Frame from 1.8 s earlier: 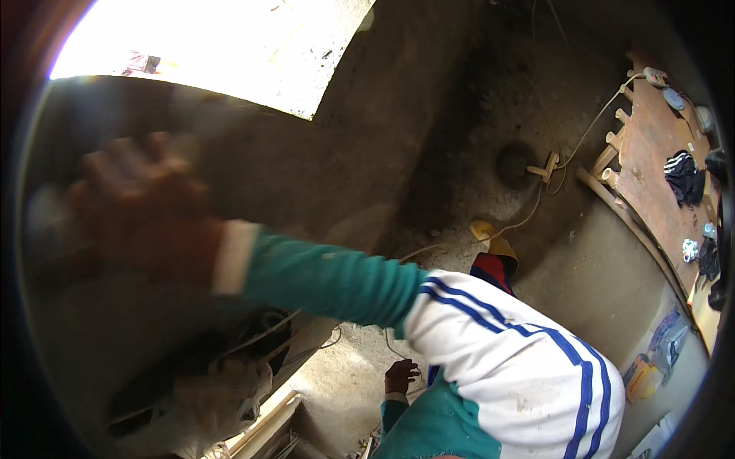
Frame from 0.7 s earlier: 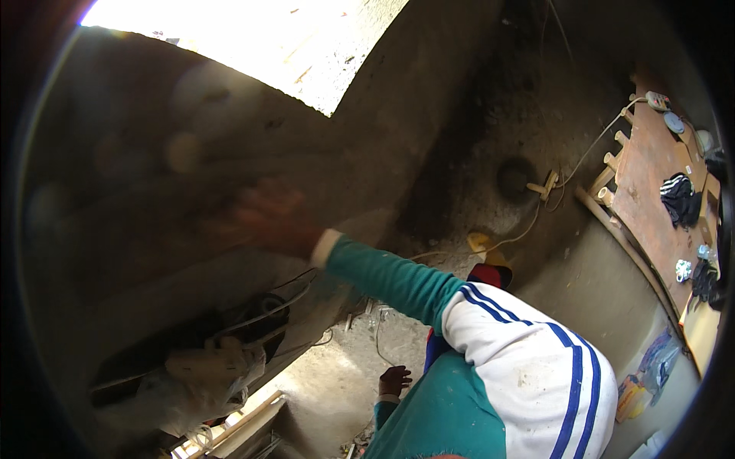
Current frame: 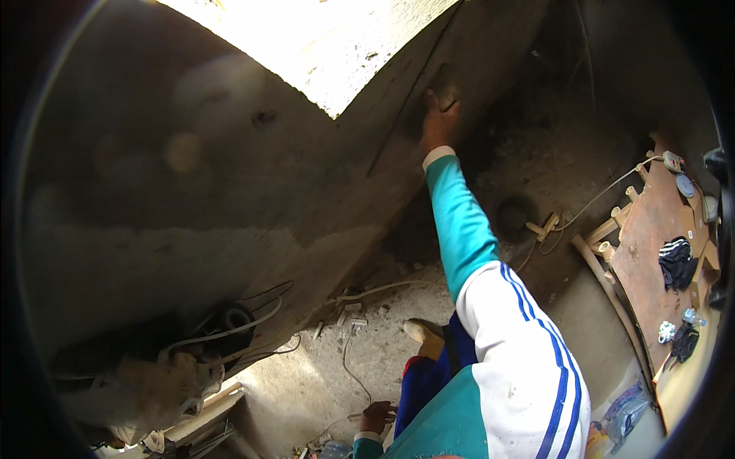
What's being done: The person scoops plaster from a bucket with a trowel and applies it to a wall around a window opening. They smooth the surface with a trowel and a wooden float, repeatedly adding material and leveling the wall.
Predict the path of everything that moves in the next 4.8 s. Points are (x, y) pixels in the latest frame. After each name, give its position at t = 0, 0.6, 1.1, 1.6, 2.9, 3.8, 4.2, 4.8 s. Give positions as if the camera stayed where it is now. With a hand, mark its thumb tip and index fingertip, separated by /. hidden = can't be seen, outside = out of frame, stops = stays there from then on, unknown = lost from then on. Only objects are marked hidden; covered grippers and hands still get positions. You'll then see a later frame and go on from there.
wooden plastering float: (436, 87) (257, 196) (281, 171) (302, 151) (381, 102) outside (218, 2) (216, 1)
left hand: (378, 402)/(389, 403) (362, 399)/(371, 397) (374, 378)/(387, 376) (388, 387)/(394, 380) (441, 400)/(446, 393) (490, 381)/(490, 376) (498, 389)/(500, 384) (489, 374)/(492, 369)
right hand: (426, 93)/(453, 98) (256, 211)/(276, 175) unknown

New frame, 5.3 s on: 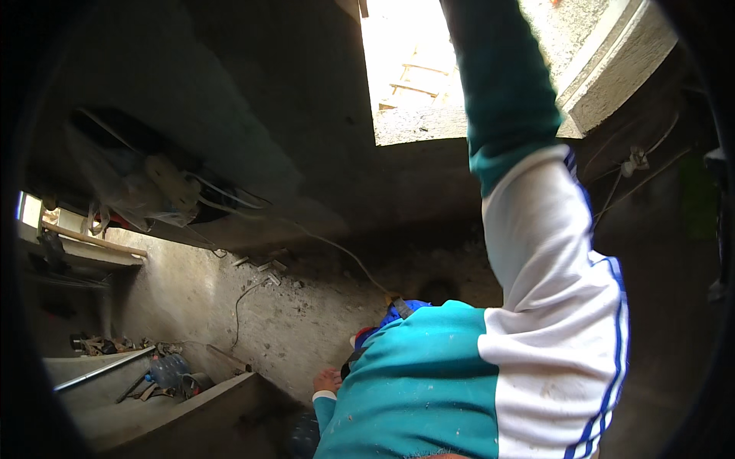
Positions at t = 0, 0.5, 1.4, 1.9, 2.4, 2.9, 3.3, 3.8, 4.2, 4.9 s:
wooden plastering float: (356, 9) (380, 59) outside (405, 263) (330, 343) (322, 340) (407, 315) (499, 218) (496, 128) hidden
left hand: (333, 371)/(336, 371) (335, 377)/(337, 377) (320, 341)/(322, 343) (341, 327)/(345, 305) (306, 368)/(309, 355) (305, 357)/(304, 354) (378, 335)/(377, 332) (416, 353)/(417, 348) (350, 378)/(349, 381) (389, 336)/(384, 336)
right hand: outside (371, 58)/(385, 50) outside (421, 262)/(426, 238) (338, 341)/(342, 331) (401, 349)/(407, 344) (421, 337)/(411, 342) (500, 220)/(510, 214) (502, 119)/(512, 106) (479, 254)/(483, 249)

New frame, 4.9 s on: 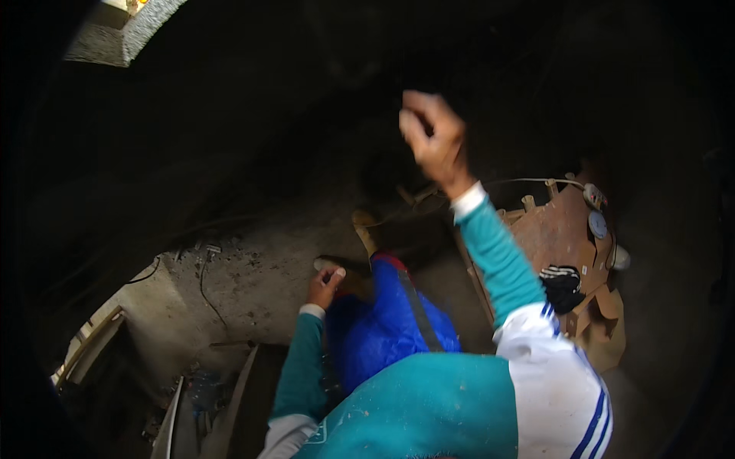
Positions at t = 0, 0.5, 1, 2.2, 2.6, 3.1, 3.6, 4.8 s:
black plaster bucket: (388, 178) (388, 178) (389, 175) (262, 322) (254, 343) (258, 347) (232, 415) (225, 398)
metal trowel with wooden handle: (404, 194) (400, 191) (398, 184) (313, 272) (239, 368) hidden (255, 310) hidden
left hand: (340, 271)/(338, 269) (363, 200)/(353, 198) (373, 190)/(366, 197) (267, 328)/(269, 324) (272, 346)/(271, 342) (282, 351)/(279, 351) (246, 392)/(256, 390) (241, 384)/(241, 391)
right hand: (410, 121)/(414, 110) (402, 203)/(411, 193) (404, 197)/(409, 183) (380, 303)/(379, 286) (323, 436)/(285, 406) unknown

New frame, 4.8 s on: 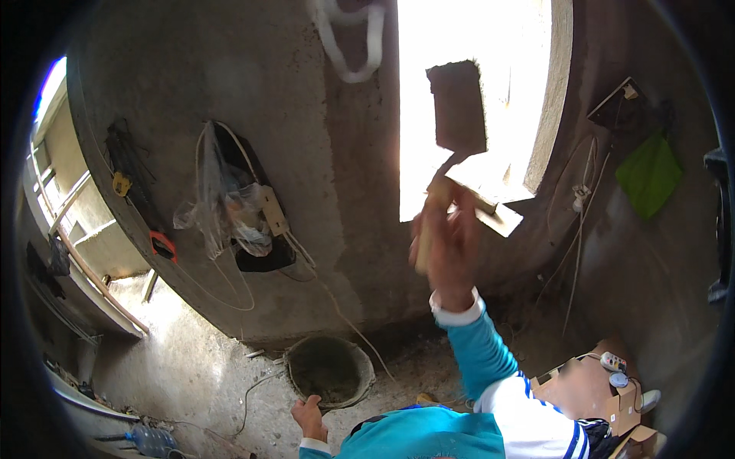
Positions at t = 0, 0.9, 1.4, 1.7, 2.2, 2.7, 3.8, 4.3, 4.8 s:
black plaster bucket: (328, 371) (363, 362) (414, 329) (406, 332) (363, 357) (346, 371) (403, 332) (334, 366) (274, 382)
metal trowel with wooden handle: (457, 138) (400, 343) (417, 341) (425, 321) (428, 214) (391, 219) (407, 342) (352, 358) (381, 37)
left hand: (318, 396)/(312, 401) (342, 385)/(339, 392) (393, 352)/(390, 359) (384, 359)/(384, 357) (350, 385)/(347, 388) (335, 400)/(333, 399) (380, 351)/(379, 353) (319, 386)/(320, 389) (266, 405)/(265, 405)
right hand: (434, 198)/(436, 184) (421, 360)/(420, 346) (438, 353)/(441, 359) (450, 337)/(449, 349) (432, 259)/(427, 246) (387, 256)/(395, 238) (423, 357)/(420, 360) (367, 372)/(360, 377) (334, 117)/(365, 106)

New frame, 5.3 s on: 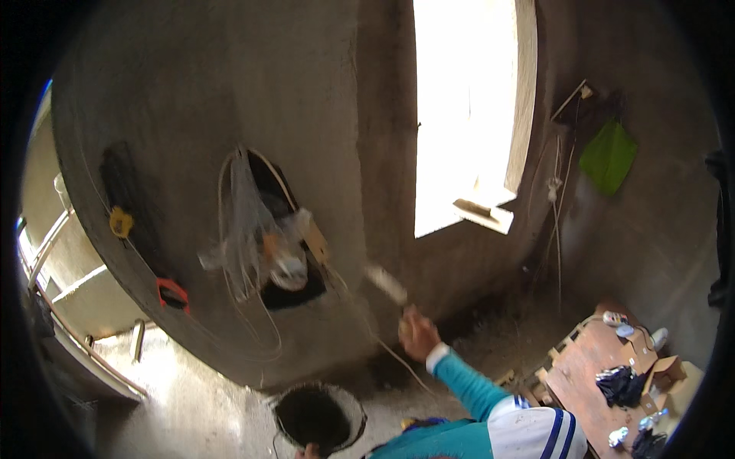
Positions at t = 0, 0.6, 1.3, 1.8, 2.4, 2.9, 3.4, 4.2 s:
black plaster bucket: (318, 418) (386, 388) (373, 380) (342, 401) (382, 372) (384, 373) (386, 366) (370, 380)
metal trowel with wooden handle: (394, 293) (418, 427) (442, 238) (399, 170) (417, 370) (406, 374) (410, 355) (454, 157)
left hand: (320, 445)/(316, 442) (364, 413)/(365, 415) (359, 407)/(356, 411) (336, 425)/(337, 434) (363, 399)/(363, 404) (367, 399)/(366, 393) (369, 392)/(368, 388) (360, 402)/(359, 407)
right hand: (402, 326)/(405, 307) (417, 409)/(418, 403) (454, 274)/(445, 267) (404, 210)/(414, 193) (424, 385)/(426, 380) (428, 388)/(423, 394) (431, 377)/(432, 372) (456, 195)/(449, 195)

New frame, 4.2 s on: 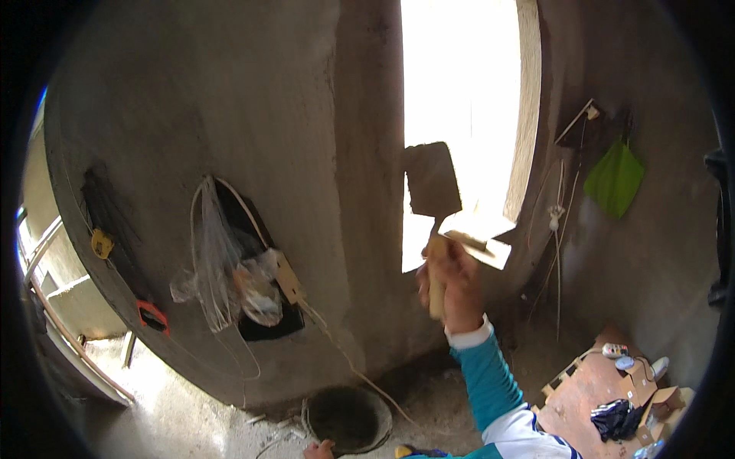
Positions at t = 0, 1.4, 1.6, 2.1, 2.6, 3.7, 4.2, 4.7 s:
black plaster bucket: (346, 420) (364, 416) (357, 408) (351, 404) (327, 405) (376, 418) (366, 412) (324, 403)
metal trowel with wooden handle: (436, 204) (370, 443) (372, 419) (380, 366) outside (378, 436) (391, 396) (525, 1)
left hand: (334, 441)/(333, 445) (344, 438)/(340, 441) (331, 434)/(332, 436) (334, 430)/(332, 427) (317, 437)/(321, 444) (352, 442)/(352, 447) (345, 438)/(345, 437) (310, 445)/(313, 448)
right hand: (435, 254)/(429, 250) (372, 457)/(376, 453) (387, 437)/(388, 443) (396, 388)/(390, 391) (454, 9)/outside (387, 451)/(391, 449) (409, 413)/(402, 417) (483, 48)/(499, 41)

